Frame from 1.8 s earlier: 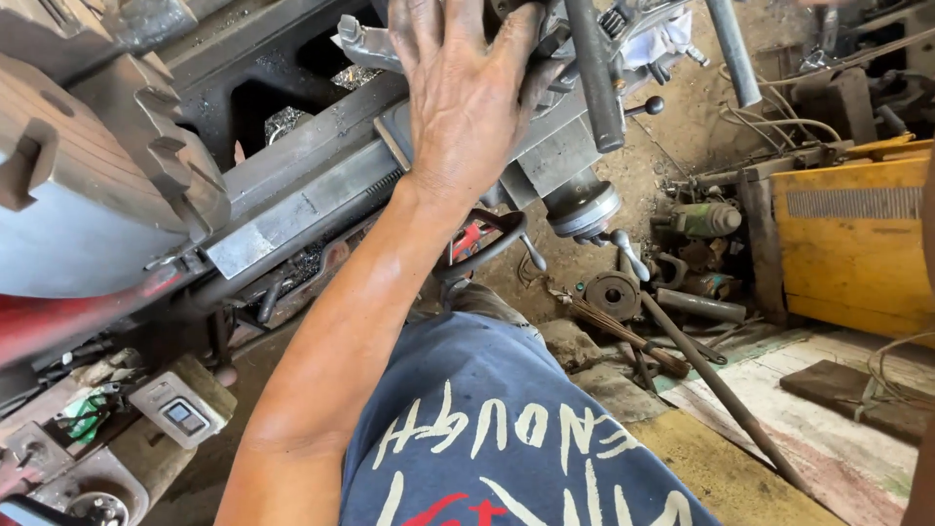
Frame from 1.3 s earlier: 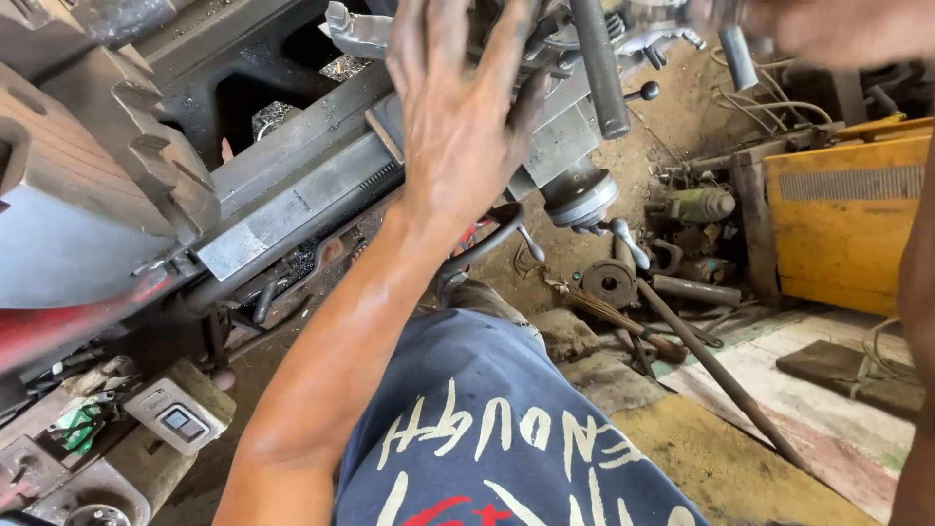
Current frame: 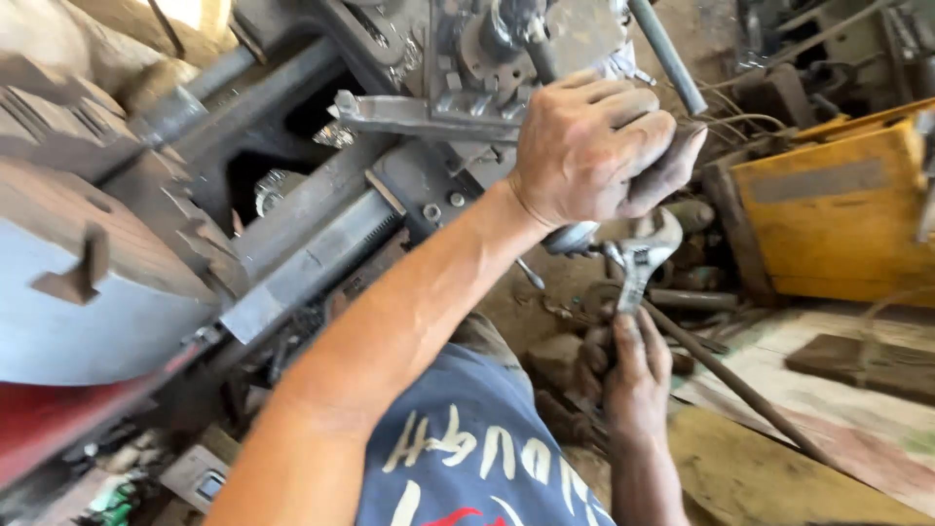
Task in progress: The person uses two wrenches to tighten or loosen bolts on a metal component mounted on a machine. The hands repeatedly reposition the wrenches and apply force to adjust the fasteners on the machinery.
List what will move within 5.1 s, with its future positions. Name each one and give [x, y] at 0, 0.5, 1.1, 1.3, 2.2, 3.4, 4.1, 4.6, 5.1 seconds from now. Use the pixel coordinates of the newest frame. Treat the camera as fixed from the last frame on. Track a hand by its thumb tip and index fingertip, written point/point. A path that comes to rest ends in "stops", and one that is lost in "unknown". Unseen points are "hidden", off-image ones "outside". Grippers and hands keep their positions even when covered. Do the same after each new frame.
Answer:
silver adjustable wrench: [631, 292] [643, 281] [657, 268] [643, 192] [621, 136] [448, 156] [554, 147] [591, 99] [525, 211]
steel tool post lever: [546, 70] [553, 90] [560, 113] [570, 106] stops

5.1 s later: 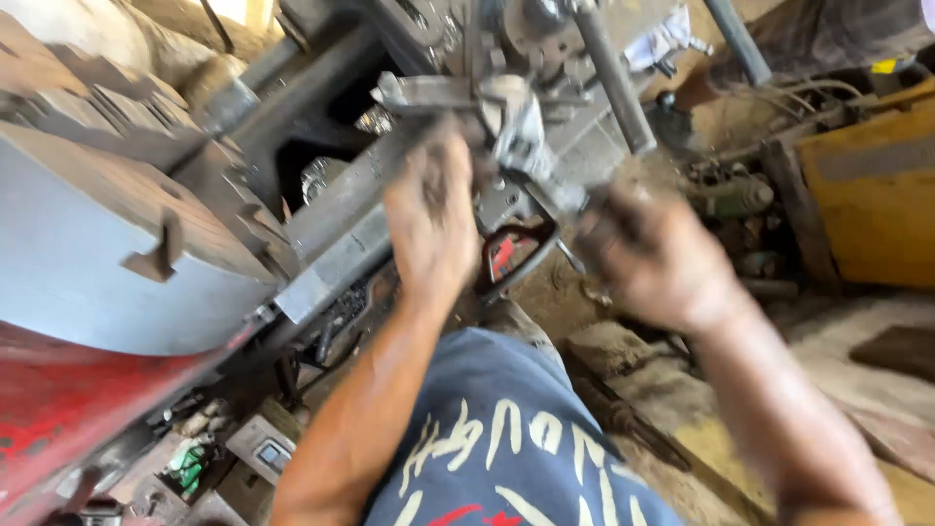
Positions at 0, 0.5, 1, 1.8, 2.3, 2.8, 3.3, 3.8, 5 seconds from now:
silver adjustable wrench: [562, 197] [523, 207] [557, 189] [580, 163] [579, 152] [560, 166] [566, 167] [563, 137] [552, 149]
left hand: [473, 145]/[463, 122] [493, 93]/[498, 115] [510, 72]/[517, 99] [513, 69]/[511, 101] [497, 46]/[476, 76] [504, 47]/[503, 55] [526, 92]/[513, 59] [485, 98]/[492, 66] [522, 65]/[535, 117]
right hand: [573, 233]/[567, 237] [520, 250]/[527, 230] [570, 214]/[572, 217] [587, 180]/[587, 201] [596, 172]/[605, 215] [576, 185]/[557, 219] [586, 167]/[575, 208] [580, 143]/[579, 179] [589, 176]/[568, 171]

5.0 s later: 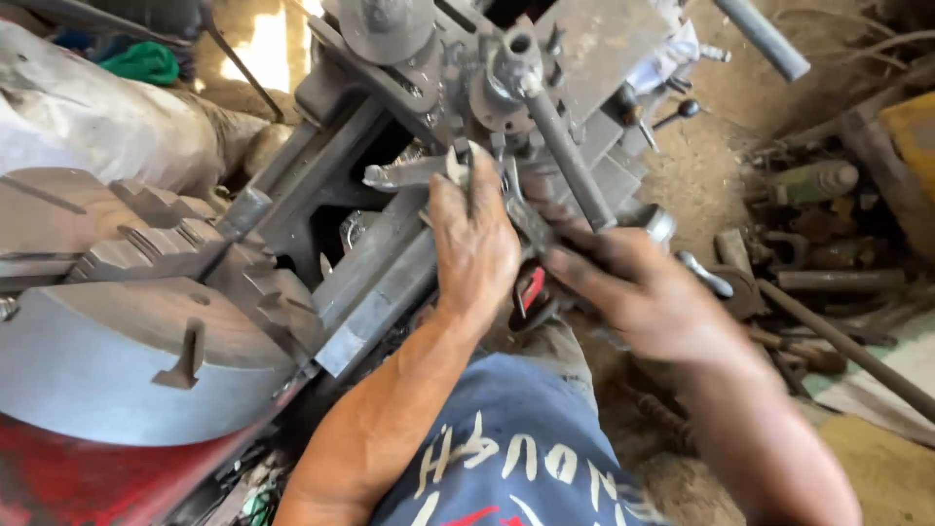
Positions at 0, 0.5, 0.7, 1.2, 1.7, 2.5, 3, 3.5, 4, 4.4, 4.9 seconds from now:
silver adjustable wrench: [532, 226] [554, 244] [555, 247] [549, 232] [514, 245] [479, 259] [493, 249] [489, 249] [503, 317] [586, 267] [649, 144]
left hand: [490, 152]/[520, 188] [519, 172]/[518, 166] [532, 180]/[525, 187] [521, 171]/[539, 177] [496, 166]/[521, 212] [484, 199]/[494, 228] [410, 160]/[423, 190] [473, 172]/[481, 194] [456, 182]/[465, 216] [507, 209]/[523, 210] [536, 181]/[559, 181]
right hand: [566, 256]/[547, 249] [588, 261]/[578, 293] [572, 269]/[562, 287] [568, 262]/[560, 288] [534, 285]/[539, 320] [492, 298]/[482, 329] [497, 293]/[490, 334] [484, 292]/[486, 318] [489, 349]/[496, 358] [591, 308]/[590, 304] [690, 179]/[669, 144]

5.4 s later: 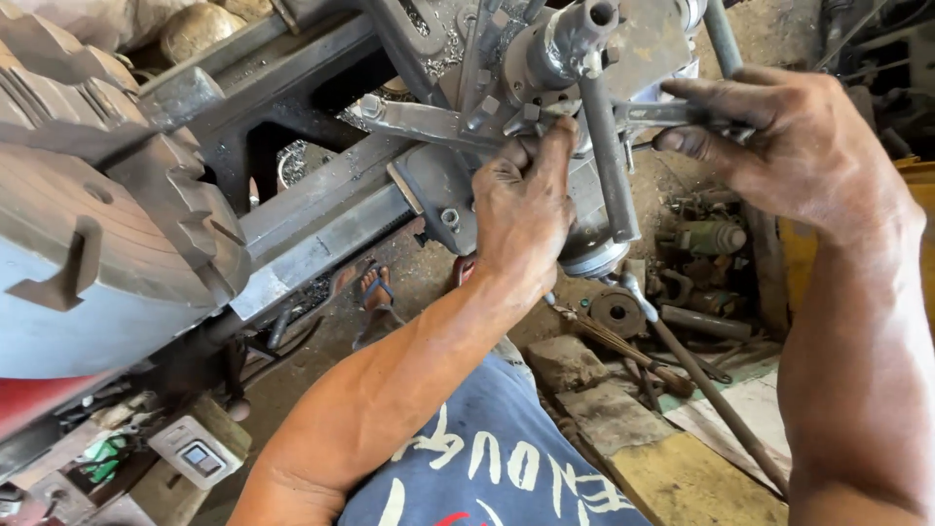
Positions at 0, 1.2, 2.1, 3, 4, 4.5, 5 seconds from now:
silver adjustable wrench: [657, 114] [635, 149] [649, 198] [641, 183] [647, 192] [630, 225] [420, 231]
left hand: [561, 129]/[559, 143] [558, 151]/[548, 198] [552, 143]/[566, 159] [530, 130]/[550, 151] [538, 129]/[549, 156] [522, 129]/[534, 147] [407, 178]/[437, 184]
right hand: [681, 142]/[666, 89] [627, 177]/[622, 118] [610, 162]/[580, 176] [590, 146]/[606, 189] [612, 156]/[601, 187] [595, 205]/[584, 228] [427, 179]/[420, 193]

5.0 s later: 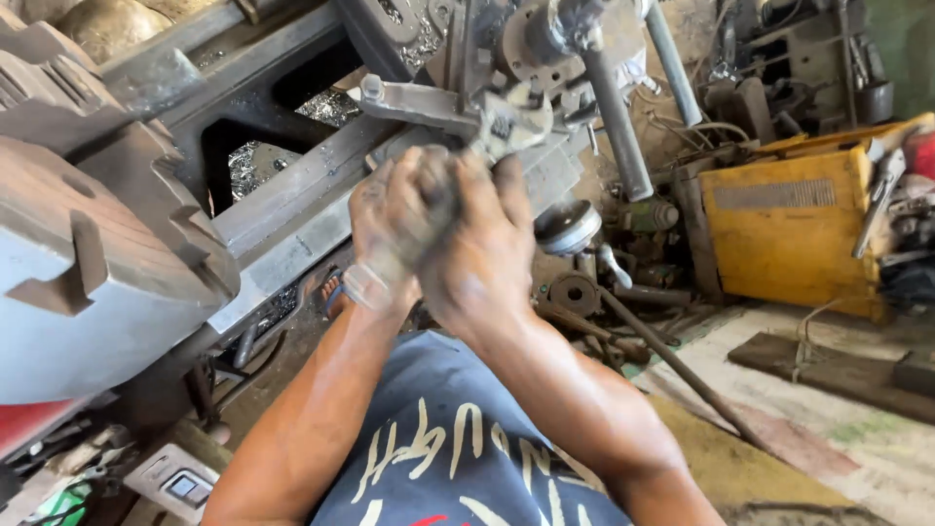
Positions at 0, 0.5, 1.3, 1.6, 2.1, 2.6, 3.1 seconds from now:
silver adjustable wrench: [435, 207] [465, 216] [659, 145] [645, 181] [670, 144] [645, 154] [640, 160]
left hand: [414, 157]/[442, 163] [529, 115]/[532, 132] [558, 92]/[545, 115] [558, 98]/[562, 137] [576, 114]/[579, 129] [564, 88]/[553, 117] [554, 93]/[558, 118]
right hand: [450, 150]/[441, 166] [484, 182]/[464, 169] [636, 129]/[621, 157] [626, 152]/[614, 168] [652, 129]/[648, 160] [636, 133]/[620, 159] [621, 134]/[600, 159]

